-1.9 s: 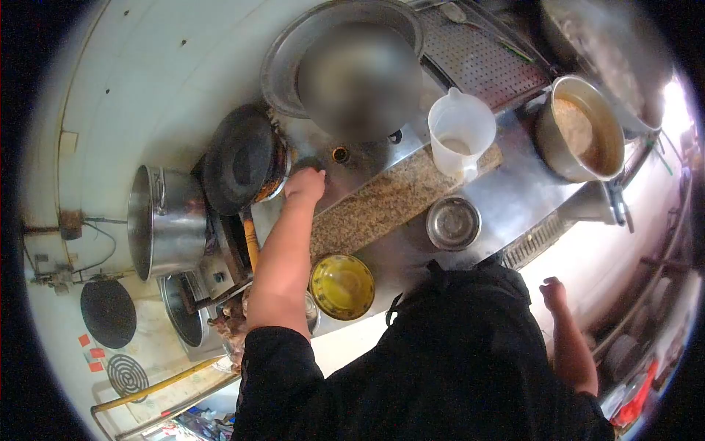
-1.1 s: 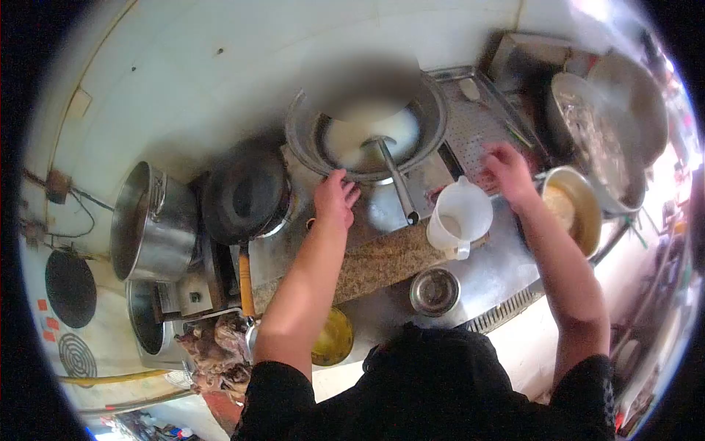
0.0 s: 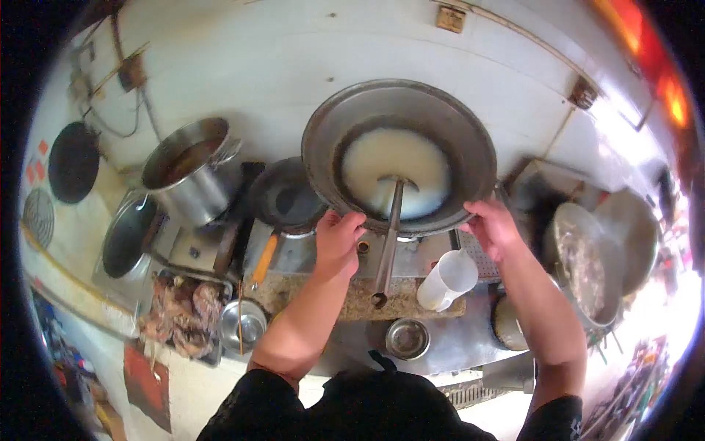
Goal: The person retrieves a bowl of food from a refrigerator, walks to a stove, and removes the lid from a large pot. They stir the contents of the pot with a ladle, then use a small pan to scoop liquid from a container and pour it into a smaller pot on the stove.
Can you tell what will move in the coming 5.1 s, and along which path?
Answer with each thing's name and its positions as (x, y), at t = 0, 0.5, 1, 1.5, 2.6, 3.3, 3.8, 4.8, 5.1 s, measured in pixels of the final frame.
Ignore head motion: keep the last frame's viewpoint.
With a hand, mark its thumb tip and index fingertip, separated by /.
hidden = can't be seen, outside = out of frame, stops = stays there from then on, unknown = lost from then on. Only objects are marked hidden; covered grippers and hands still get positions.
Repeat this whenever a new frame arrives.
large metal basin of white porridge: (399, 158) (245, 414) hidden hidden hidden hidden hidden hidden hidden
left hand: (358, 215)/(350, 211) outside unknown
right hand: (470, 206)/(467, 200) (361, 420)/(356, 409) unknown

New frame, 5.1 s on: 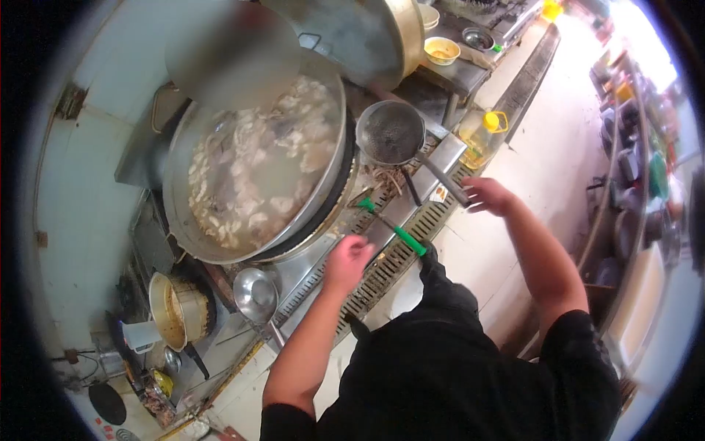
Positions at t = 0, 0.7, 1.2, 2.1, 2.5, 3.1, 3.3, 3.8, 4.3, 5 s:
small aluminium saucepan with black handle: (391, 137) (397, 131) (329, 186) outside (157, 413) (115, 317) (117, 301) stops
long-handled perforated metal skimmer: (392, 132) (471, 73) (421, 118) (307, 246) hidden hidden hidden hidden hidden hidden
large steel ladle with brown handle: (256, 295) (256, 295) (256, 295) (256, 295) (257, 293) (246, 358) (252, 395) (257, 391) (234, 177) (216, 185)
left hand: (369, 249)/(362, 244) (423, 188)/(420, 192) (360, 307)/(358, 311) outside outside (127, 348)/(127, 350) (124, 333)/(124, 337) (119, 333)/(125, 335) (168, 387)/(172, 390) (199, 388)/(200, 390)
right hand: (469, 184)/(463, 186) (505, 182)/(501, 171) (469, 196)/(464, 192) (290, 348)/(295, 339) (283, 343)/(291, 346) (265, 383)/(266, 389) (272, 403)/(270, 409) (281, 396)/(285, 396) (244, 231)/(247, 231) (226, 242)/(228, 245)

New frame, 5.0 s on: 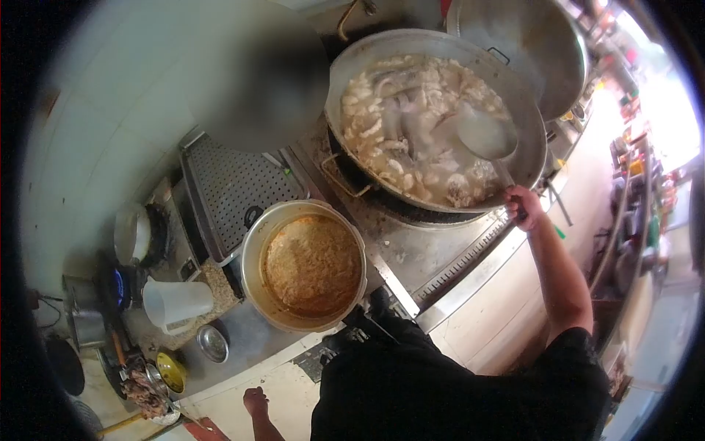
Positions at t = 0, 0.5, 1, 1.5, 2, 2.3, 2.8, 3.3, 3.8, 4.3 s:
large steel ladle with brown handle: (487, 132) (395, 87) (116, 199) (93, 276) (94, 277) (91, 273) (86, 270) (98, 235) (108, 216) (99, 211)
left hand: (258, 389)/(258, 392) (275, 396)/(273, 397) (241, 413)/(244, 415) (236, 415)/(238, 418) (119, 378)/(117, 379) (115, 355)/(118, 353) (118, 350)/(120, 349) (128, 365)/(130, 364) (211, 392)/(212, 390) (237, 395)/(239, 394)
right hand: (510, 188)/(512, 191) (447, 187)/(436, 175) (118, 283)/(121, 278) (98, 315)/(99, 315) (97, 318)/(99, 317) (94, 315)/(95, 315) (85, 310)/(88, 310) (95, 290)/(96, 293) (107, 277)/(108, 278) (109, 270)/(101, 252)

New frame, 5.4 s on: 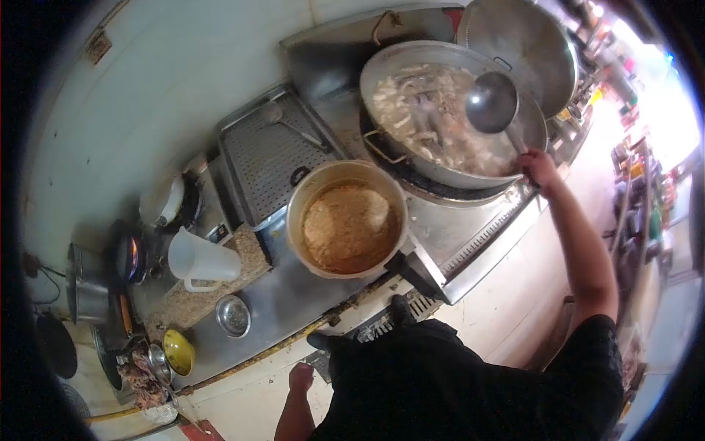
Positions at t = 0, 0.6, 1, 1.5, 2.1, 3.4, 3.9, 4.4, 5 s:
large steel ladle with brown handle: (492, 104) (469, 129) (434, 101) (440, 108) (434, 113) (419, 95) (421, 81) (428, 72) (445, 67)
left hand: (312, 369)/(309, 369) (333, 377)/(333, 378) (400, 386)/(402, 387) (445, 357)/(445, 358) (441, 358)/(441, 357) (455, 351)/(453, 351) (452, 356)/(452, 355) (455, 350)/(456, 350) (463, 337)/(464, 339)
right hand: (520, 158)/(521, 160) (500, 168)/(497, 166) (465, 130)/(461, 128) (470, 134)/(468, 133) (461, 136)/(464, 137) (435, 109)/(439, 113) (433, 95)/(436, 99) (437, 85)/(441, 88) (451, 81)/(454, 84)

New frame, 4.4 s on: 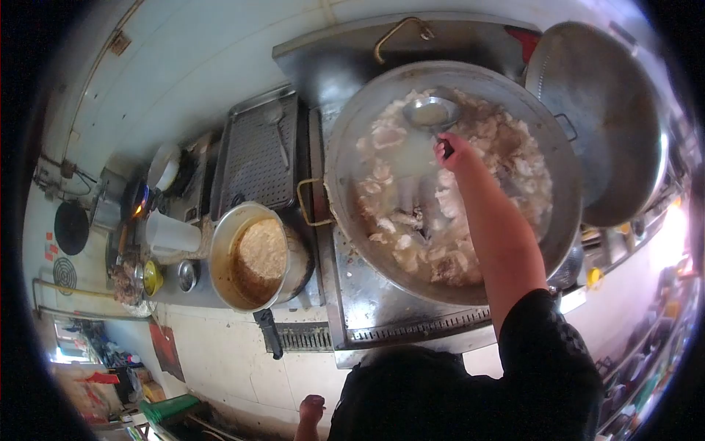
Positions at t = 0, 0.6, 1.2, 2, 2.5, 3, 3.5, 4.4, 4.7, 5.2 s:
large steel ladle with brown handle: (431, 112) (466, 109) (476, 108) (457, 101) (466, 92) (377, 215) (341, 341) (346, 334) (467, 235) (443, 260)
left hand: (321, 401)/(323, 401) (324, 399)/(326, 400) (326, 400)/(325, 399) (328, 401)/(325, 400) (332, 398)/(328, 396) (319, 395)/(321, 394) (295, 399)/(294, 397) (306, 398)/(305, 393) (318, 398)/(316, 394) (332, 401)/(331, 400)
right hand: (438, 134)/(442, 140) (467, 131)/(471, 137) (481, 125)/(482, 131) (461, 115)/(465, 120) (484, 135)/(485, 140) (460, 304)/(452, 289) (395, 399)/(387, 387) (428, 415)/(409, 401) (494, 346)/(499, 315) (506, 308)/(495, 289)

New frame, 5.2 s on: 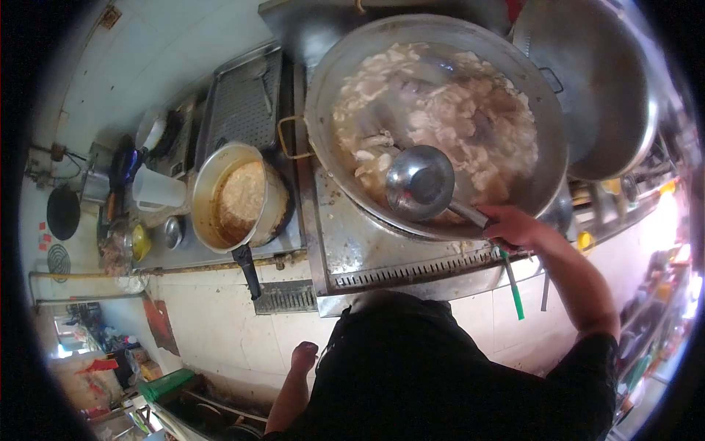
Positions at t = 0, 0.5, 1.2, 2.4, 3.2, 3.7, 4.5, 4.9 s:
large steel ladle with brown handle: (420, 183) (398, 170) (366, 133) (375, 79) (411, 77) (348, 185) (340, 277) (331, 276)
left hand: (315, 354)/(314, 352) (315, 346)/(315, 346) (317, 355)/(316, 349) (321, 358)/(319, 356) (321, 350)/(317, 346) (301, 345)/(302, 341) (287, 356)/(286, 352) (293, 352)/(289, 348)
right hand: (490, 235)/(476, 216) (469, 220)/(454, 205) (409, 171)/(412, 170) (396, 101)/(400, 105) (450, 126)/(451, 124) (457, 283)/(444, 247) (396, 333)/(396, 330) (419, 338)/(401, 336)

